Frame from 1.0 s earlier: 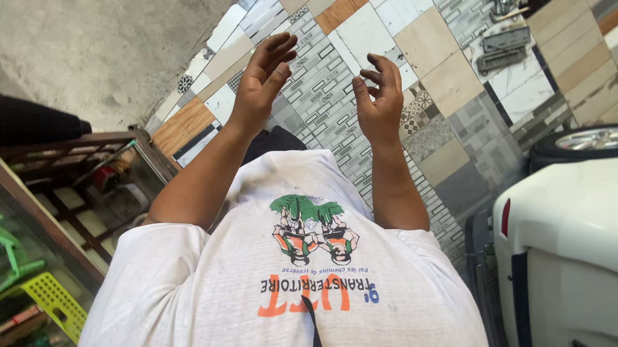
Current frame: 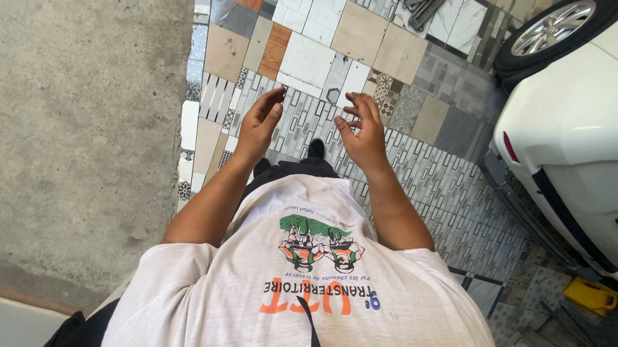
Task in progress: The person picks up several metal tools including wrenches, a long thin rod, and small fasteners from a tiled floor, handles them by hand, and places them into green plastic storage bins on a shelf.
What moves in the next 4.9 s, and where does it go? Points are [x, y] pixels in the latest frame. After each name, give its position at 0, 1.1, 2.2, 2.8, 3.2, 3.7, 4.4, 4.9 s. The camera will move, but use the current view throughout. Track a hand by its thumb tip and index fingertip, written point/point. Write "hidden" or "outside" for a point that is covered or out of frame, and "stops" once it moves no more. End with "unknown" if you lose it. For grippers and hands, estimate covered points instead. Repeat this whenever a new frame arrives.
left hand: [279, 106]/[282, 91] [386, 13]/[384, 2] outside outside outside outside outside outside
right hand: [336, 117]/[349, 93] [442, 36]/[452, 18] outside outside outside outside outside outside

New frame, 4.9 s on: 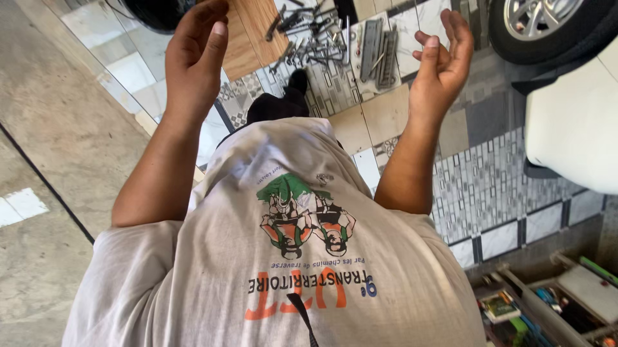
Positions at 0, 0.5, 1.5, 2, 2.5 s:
left hand: [222, 27]/[222, 4] outside outside unknown
right hand: [433, 41]/[455, 16] outside outside outside [298, 15]/[301, 8]

